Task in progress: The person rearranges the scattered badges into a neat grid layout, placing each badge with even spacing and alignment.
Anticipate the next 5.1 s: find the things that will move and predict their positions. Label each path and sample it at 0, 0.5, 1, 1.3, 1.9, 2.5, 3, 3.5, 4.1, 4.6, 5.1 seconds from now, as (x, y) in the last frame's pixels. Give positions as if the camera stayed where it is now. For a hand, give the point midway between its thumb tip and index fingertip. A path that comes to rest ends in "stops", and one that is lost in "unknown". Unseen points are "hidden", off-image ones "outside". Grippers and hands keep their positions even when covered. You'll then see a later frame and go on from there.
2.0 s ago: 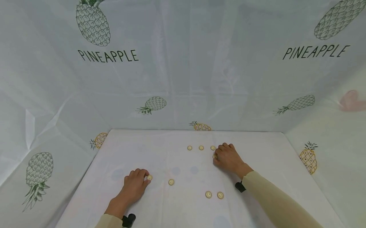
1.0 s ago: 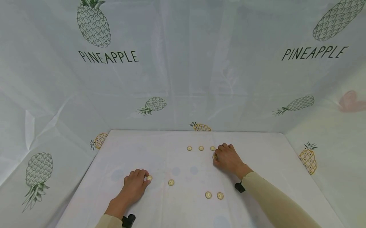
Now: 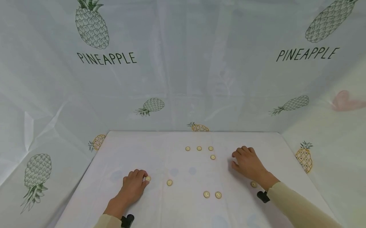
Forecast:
round gold badge: (254, 184) hidden hidden hidden (252, 184) (252, 184) (251, 183) (246, 176) (231, 165) (220, 158) (207, 156)
right hand: (237, 162) (255, 178) (258, 188) (258, 187) (257, 185) (256, 186) (256, 185) (252, 176) (237, 167) (223, 161) (210, 158)

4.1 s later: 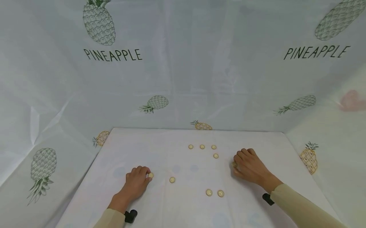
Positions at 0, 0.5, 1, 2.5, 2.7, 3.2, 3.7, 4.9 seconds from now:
round gold badge: (234, 165) (223, 157) (210, 155) (203, 155) stops
right hand: (240, 167) (226, 160) (213, 157) (207, 157) (207, 157) (206, 157) (207, 157) (226, 191)

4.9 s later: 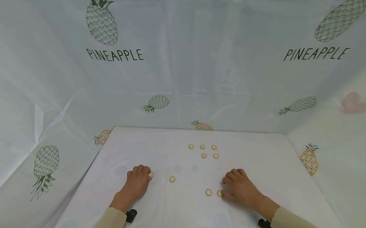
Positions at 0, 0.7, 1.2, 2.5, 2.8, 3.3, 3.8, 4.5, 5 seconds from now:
round gold badge: (220, 193) (220, 190) (220, 189) (216, 173) (210, 165) (201, 158) (192, 154) stops
right hand: (225, 190) (224, 194) (224, 193) (220, 174) (214, 166) (204, 159) (195, 156) stops

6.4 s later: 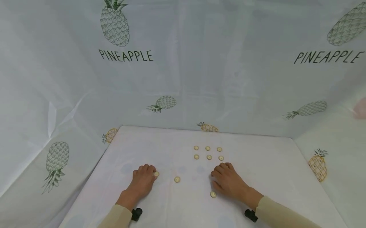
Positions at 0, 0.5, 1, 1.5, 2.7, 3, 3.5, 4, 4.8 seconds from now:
round gold badge: (213, 194) (213, 194) (213, 192) (213, 191) (213, 191) (213, 191) (216, 185) (225, 172) (223, 168)
right hand: (215, 181) (215, 194) (216, 196) (216, 195) (216, 196) (216, 195) (220, 188) (230, 175) (228, 171)

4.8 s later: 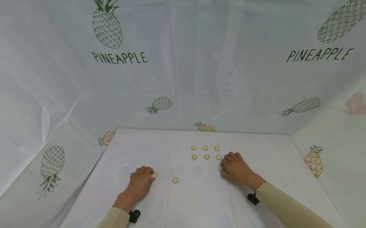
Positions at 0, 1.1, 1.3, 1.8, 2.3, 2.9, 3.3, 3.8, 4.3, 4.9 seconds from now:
right hand: (225, 170) (224, 170) (224, 170) (224, 170) (212, 167) (180, 175) (176, 182) stops

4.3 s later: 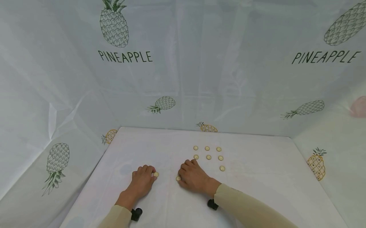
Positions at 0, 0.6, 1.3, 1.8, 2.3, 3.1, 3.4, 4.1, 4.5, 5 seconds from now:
round gold badge: (178, 179) (178, 178) (180, 177) (183, 175) (192, 171) (210, 166) stops
right hand: (180, 181) (179, 180) (182, 179) (185, 177) (195, 173) (214, 169) stops

